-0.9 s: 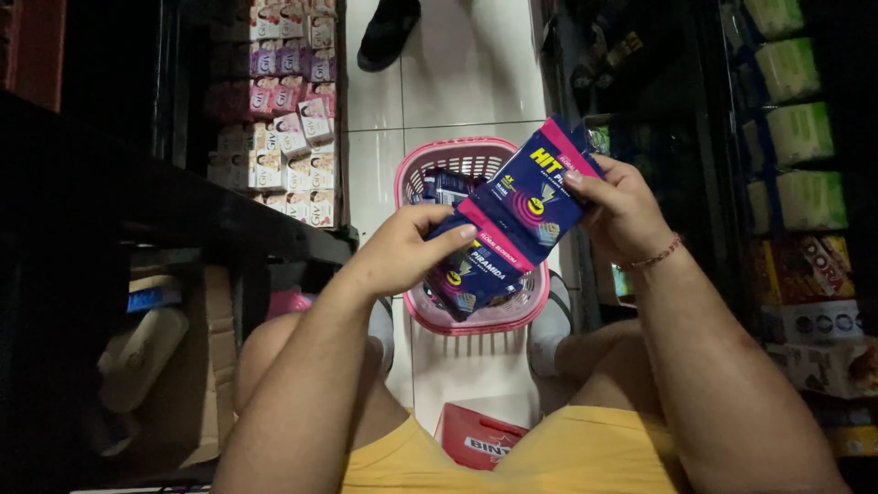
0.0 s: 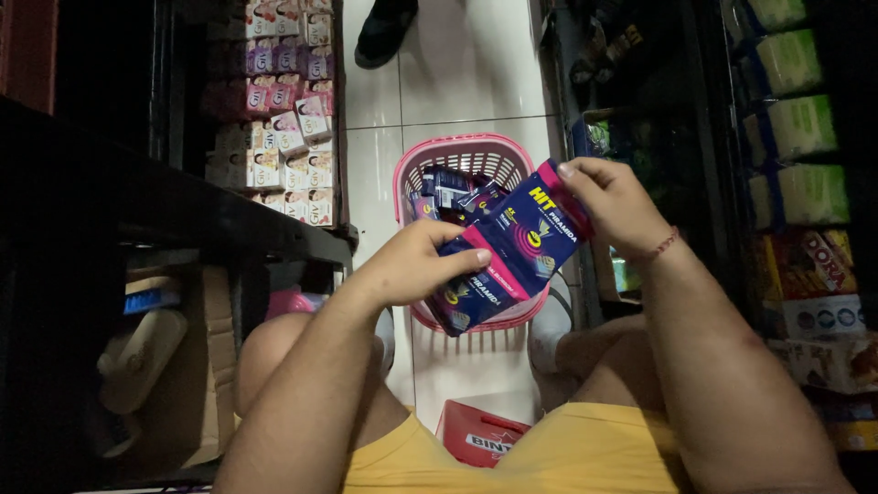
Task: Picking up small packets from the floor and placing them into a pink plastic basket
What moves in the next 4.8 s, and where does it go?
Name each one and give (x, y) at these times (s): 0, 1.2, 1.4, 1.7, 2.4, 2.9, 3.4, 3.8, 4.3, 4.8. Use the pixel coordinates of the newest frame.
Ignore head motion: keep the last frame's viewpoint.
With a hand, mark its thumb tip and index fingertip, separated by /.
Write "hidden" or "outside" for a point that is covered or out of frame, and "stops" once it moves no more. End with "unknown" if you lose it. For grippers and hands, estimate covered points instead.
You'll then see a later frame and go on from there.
strip of blue and pink HIT packets: (483, 279) (497, 303) (499, 302) (501, 303) (457, 259) (472, 258) (492, 277) (494, 287) (498, 296) (486, 299)
blue and pink HIT packet: (539, 224) (547, 240) (548, 237) (552, 237) (575, 217) hidden hidden hidden hidden hidden
blue and pink HIT packet: hidden hidden hidden hidden hidden hidden (526, 196) (539, 214) (547, 231) (594, 186)
left hand: (494, 262)/(490, 264) (519, 289)/(516, 299) (521, 287)/(520, 297) (523, 287)/(522, 299) (470, 218)/(467, 240) (479, 217)/(479, 232) (504, 265)/(501, 254) (499, 275)/(503, 267) (513, 272)/(510, 282) (496, 253)/(495, 266)
right hand: (555, 170)/(544, 184) (552, 178)/(555, 209) (555, 175)/(559, 205) (560, 172)/(560, 200) (571, 173)/(565, 190) (523, 202)/(495, 205) (537, 180)/(540, 169) (550, 186)/(538, 171) (542, 173)/(547, 207) (632, 128)/(618, 139)

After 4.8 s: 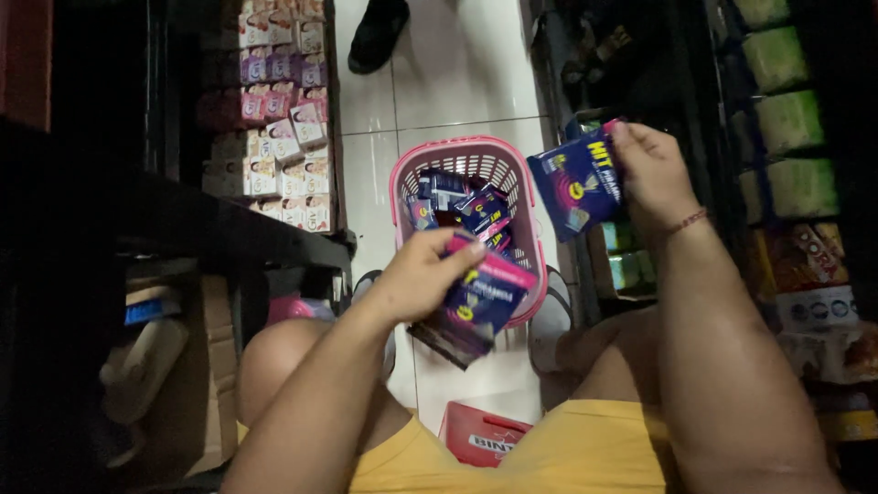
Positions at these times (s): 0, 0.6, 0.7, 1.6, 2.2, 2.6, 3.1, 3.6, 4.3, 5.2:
strip of blue and pink HIT packets: (476, 299) (466, 263) (472, 267) (485, 302) (490, 303) (491, 301) (451, 243) (430, 223) (480, 209) (485, 260)
blue and pink HIT packet: hidden hidden hidden (533, 233) (541, 223) (543, 221) (564, 203) hidden hidden hidden
left hand: (484, 253)/(484, 266) (470, 216)/(467, 233) (470, 216)/(472, 221) (503, 276)/(506, 284) (502, 265)/(504, 277) (499, 264)/(503, 274) (437, 201)/(447, 213) (405, 184)/(417, 196) (394, 182)/(398, 178) (439, 242)/(389, 223)
right hand: (614, 125)/(601, 136) (485, 237)/(474, 213) (478, 242)/(474, 227) (523, 172)/(530, 204) (535, 160)/(536, 190) (535, 156)/(539, 189) (578, 145)/(568, 152) (530, 200)/(544, 188) (499, 216)/(492, 191) (515, 251)/(517, 224)

